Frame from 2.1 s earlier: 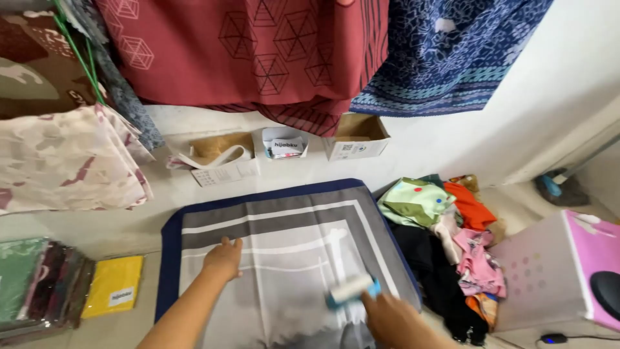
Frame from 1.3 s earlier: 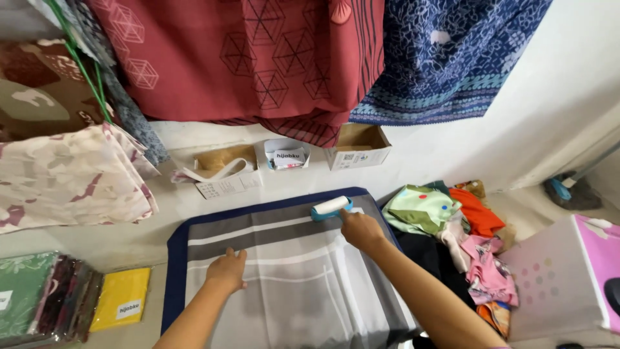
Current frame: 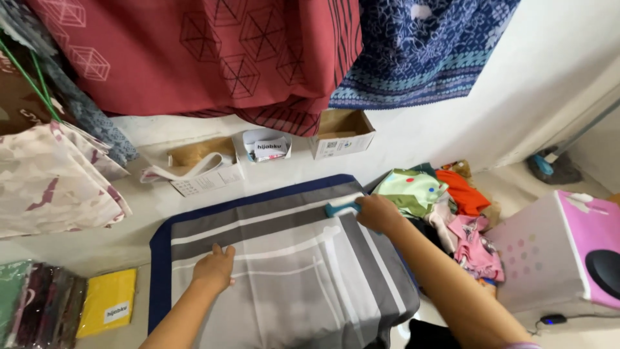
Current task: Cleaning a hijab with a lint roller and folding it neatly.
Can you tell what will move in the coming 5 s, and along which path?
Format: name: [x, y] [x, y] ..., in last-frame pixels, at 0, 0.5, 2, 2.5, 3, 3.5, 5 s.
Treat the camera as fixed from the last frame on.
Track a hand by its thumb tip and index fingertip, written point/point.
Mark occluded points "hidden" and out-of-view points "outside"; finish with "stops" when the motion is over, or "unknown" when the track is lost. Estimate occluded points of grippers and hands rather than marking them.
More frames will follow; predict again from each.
blue lint roller: [344, 207] [394, 301] [361, 132] [353, 137] stops
gray floral hijab with striped border: [283, 267] [283, 267] [283, 267] [283, 267] [283, 267] [290, 294] [292, 325]
left hand: [230, 281]/[227, 258] [223, 278]/[227, 254] [213, 277]/[208, 262] [188, 305]/[178, 307] outside outside outside
right hand: [363, 213]/[360, 210] [424, 309]/[410, 296] [378, 163]/[377, 141] [381, 133]/[375, 133] [427, 311]/[421, 309] [412, 317]/[412, 316] [454, 307]/[444, 311]

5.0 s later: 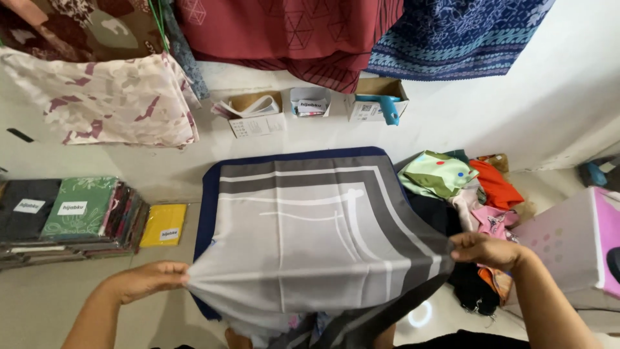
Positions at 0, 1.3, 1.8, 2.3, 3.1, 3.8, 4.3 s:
blue lint roller: [384, 104] [384, 104] [384, 104] [384, 104] [384, 104] [385, 133] [252, 244]
gray floral hijab with striped border: [310, 247] [308, 206] [308, 215] [304, 234] [306, 232] [308, 225] [308, 225]
left hand: [189, 280]/[200, 277] [221, 176]/[219, 178] [222, 185]/[210, 183] [214, 255]/[206, 262] [219, 245]/[206, 247] [224, 251]/[226, 220] [223, 268]/[223, 224]
right hand: [453, 258]/[443, 262] [388, 164]/[391, 165] [391, 174]/[400, 168] [405, 238]/[419, 220] [419, 163]/[423, 152] [420, 156]/[414, 128] [288, 236]/[260, 235]

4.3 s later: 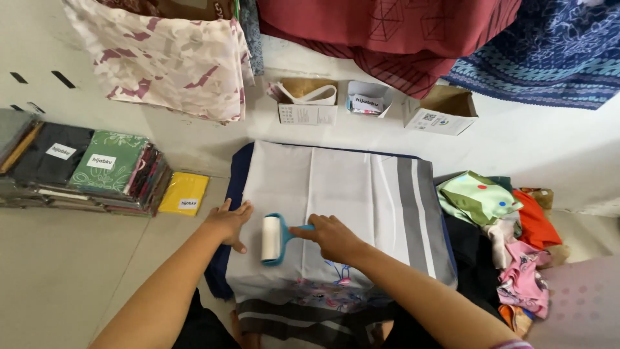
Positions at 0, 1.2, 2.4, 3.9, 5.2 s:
blue lint roller: [281, 238] [286, 235] [297, 201] [315, 167] [375, 180]
left hand: [245, 253]/[251, 209] [239, 259]/[246, 211] [274, 196]/[274, 183] [282, 177]/[277, 164] [304, 183]/[300, 166]
right hand: [319, 236]/[291, 230] [325, 235]/[292, 228] [314, 199]/[305, 192] [334, 172]/[325, 161] [389, 190]/[386, 183]

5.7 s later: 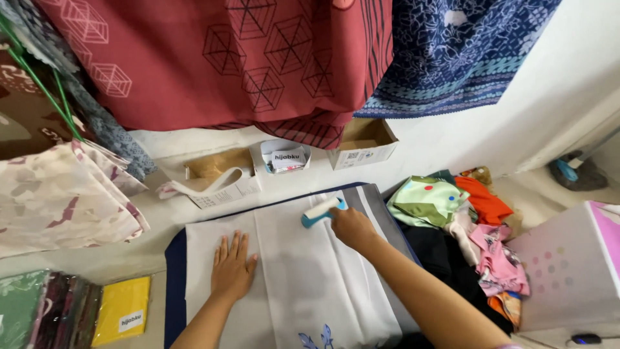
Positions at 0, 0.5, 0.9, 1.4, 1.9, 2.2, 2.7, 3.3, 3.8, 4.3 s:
blue lint roller: [325, 212] [347, 241] [336, 192] [346, 199] [378, 135] [383, 149] [389, 156] stops
gray floral hijab with striped border: [295, 273] [295, 273] [295, 273] [295, 273] [295, 273] [295, 273] [295, 273] [333, 342] outside outside
left hand: [255, 254]/[245, 234] [255, 255]/[245, 235] [255, 254]/[245, 234] [253, 254]/[241, 233] [229, 251]/[210, 224] [217, 267]/[205, 237] outside outside outside outside
right hand: [338, 221]/[334, 218] [373, 240]/[367, 243] [347, 200]/[347, 203] [367, 208]/[359, 194] [410, 149]/[403, 136] [399, 141]/[389, 148] [462, 291]/[463, 295] outside [448, 345]/[452, 348] [479, 343]/[475, 345]

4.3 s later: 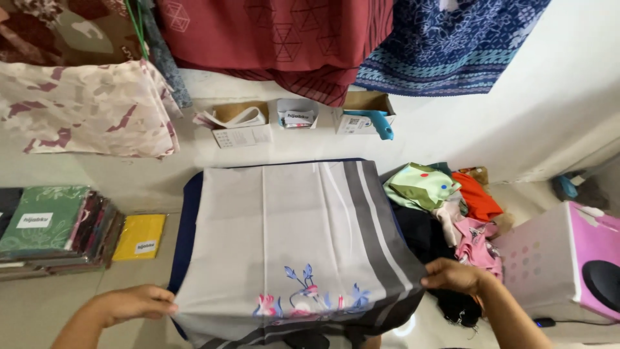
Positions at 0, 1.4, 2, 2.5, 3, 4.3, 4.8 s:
blue lint roller: [374, 118] [374, 118] [374, 118] [373, 116] [364, 106] [288, 224] [358, 217]
gray floral hijab with striped border: [295, 250] [288, 216] [289, 223] stops
left hand: [176, 307]/[171, 304] [200, 178]/[197, 177] [218, 229]/[219, 203] [175, 242]/[157, 215] [176, 247]/[169, 229] [190, 256]/[197, 233] [195, 254]/[200, 215]
right hand: [422, 282]/[419, 284] [373, 168]/[377, 168] [362, 206]/[362, 205] [403, 125]/[395, 122] [370, 114]/[373, 98] [328, 221]/[302, 212] [391, 222]/[378, 210]

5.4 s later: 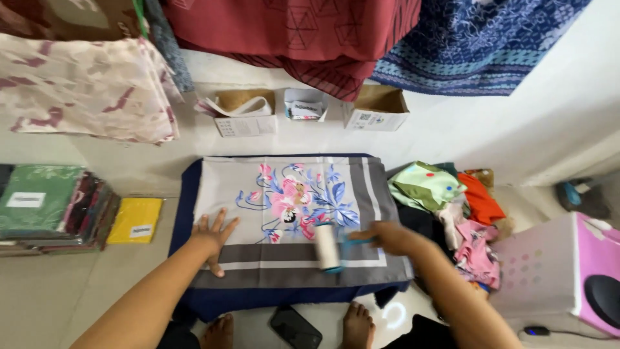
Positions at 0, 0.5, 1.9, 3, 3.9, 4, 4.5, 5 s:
blue lint roller: [335, 246] [377, 221] [337, 175] [367, 199] [372, 197] [369, 181] [369, 171] [385, 209]
left hand: [217, 279]/[236, 220] [231, 234]/[236, 218] [229, 197]/[229, 179] stops
right hand: [369, 248]/[354, 237] [410, 229]/[393, 213] [357, 197]/[348, 178] [383, 224]/[373, 201] [381, 223]/[375, 210] [375, 204]/[371, 193] [372, 196]/[374, 174] [405, 211]/[394, 202]

